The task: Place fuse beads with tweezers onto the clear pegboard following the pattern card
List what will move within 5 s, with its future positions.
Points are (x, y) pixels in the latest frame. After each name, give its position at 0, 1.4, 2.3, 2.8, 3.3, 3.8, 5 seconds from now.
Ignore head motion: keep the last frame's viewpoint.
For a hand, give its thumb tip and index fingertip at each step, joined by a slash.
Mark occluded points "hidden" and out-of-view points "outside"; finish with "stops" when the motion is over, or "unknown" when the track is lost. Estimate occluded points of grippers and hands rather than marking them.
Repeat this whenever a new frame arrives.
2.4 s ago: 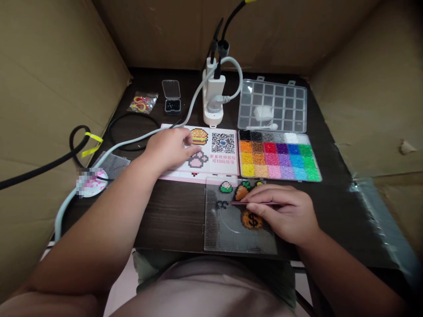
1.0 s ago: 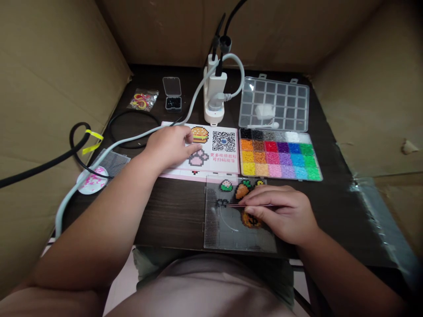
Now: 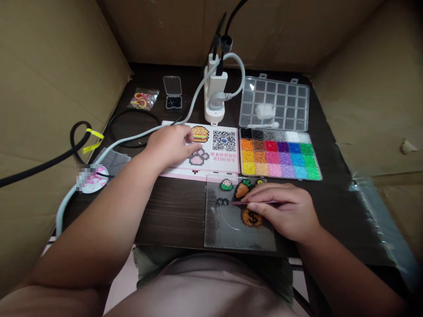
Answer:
pink tweezers: (258, 203) (261, 202) (256, 202) (279, 194) (393, 133) (278, 130) (293, 135)
right hand: (246, 203)/(245, 204) (249, 201)/(247, 204) (244, 204)/(242, 203) (262, 193)/(265, 192) (362, 121)/(367, 112) (269, 128)/(267, 130) (279, 132)/(282, 133)

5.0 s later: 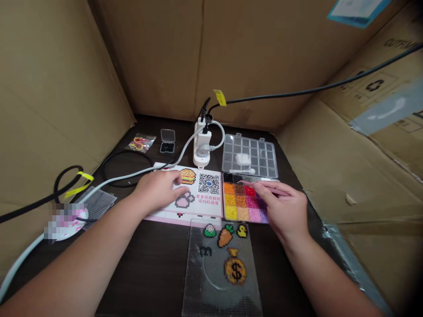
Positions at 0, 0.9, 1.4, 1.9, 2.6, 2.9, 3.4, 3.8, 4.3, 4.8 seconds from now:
pink tweezers: (263, 187) (255, 249) (240, 260) (237, 259) (243, 256) (258, 242) (272, 189) (269, 187) stops
right hand: (252, 184)/(255, 184) (243, 245)/(241, 250) (232, 259)/(231, 265) (229, 259)/(227, 264) (237, 253)/(235, 258) (253, 239)/(252, 243) (261, 182)/(265, 179) (259, 181)/(262, 180) (256, 183)/(259, 180) (255, 183)/(258, 180)

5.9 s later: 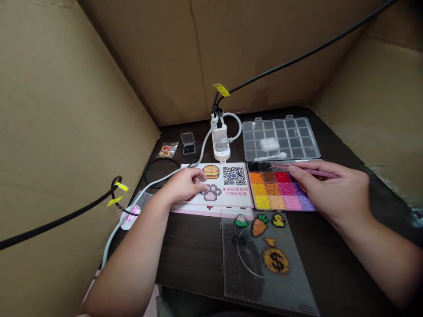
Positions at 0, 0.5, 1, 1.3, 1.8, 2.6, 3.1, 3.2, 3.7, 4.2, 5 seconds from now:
pink tweezers: (305, 170) (305, 170) (304, 170) (304, 170) (306, 171) (306, 169) (307, 170) (306, 170) (291, 167) (277, 165) (276, 166)
right hand: (289, 166)/(290, 163) (289, 166)/(291, 162) (287, 167)/(291, 163) (287, 168)/(290, 163) (288, 167)/(292, 162) (290, 166)/(293, 163) (291, 165)/(293, 161) (291, 166)/(293, 162) (280, 165)/(280, 165) (266, 164)/(265, 165) (266, 164)/(266, 166)

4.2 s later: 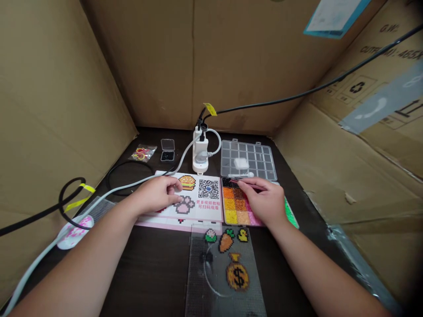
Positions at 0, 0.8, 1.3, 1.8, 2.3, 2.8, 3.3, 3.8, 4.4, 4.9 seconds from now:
pink tweezers: (247, 184) (246, 185) (247, 184) (245, 186) (247, 186) (247, 183) (247, 184) (244, 184) (245, 190) (244, 194)
right hand: (239, 182)/(238, 183) (239, 181)/(239, 183) (240, 181)/(240, 182) (238, 183)/(238, 184) (239, 182)/(238, 183) (240, 181)/(238, 181) (241, 183)/(239, 182) (238, 182)/(236, 182) (241, 189)/(235, 188) (245, 196)/(236, 192)

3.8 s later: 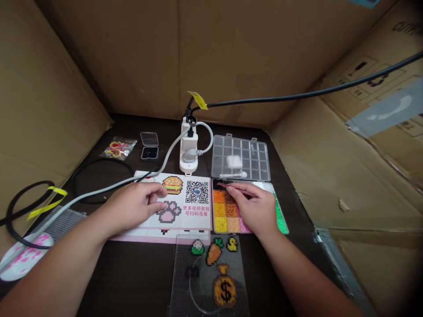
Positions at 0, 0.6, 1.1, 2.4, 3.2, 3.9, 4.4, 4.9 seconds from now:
pink tweezers: (237, 189) (237, 197) (236, 202) (243, 186) (239, 189) stops
right hand: (230, 187)/(228, 187) (233, 195)/(227, 194) (237, 204)/(227, 200) (236, 184)/(233, 184) (232, 185)/(229, 185) stops

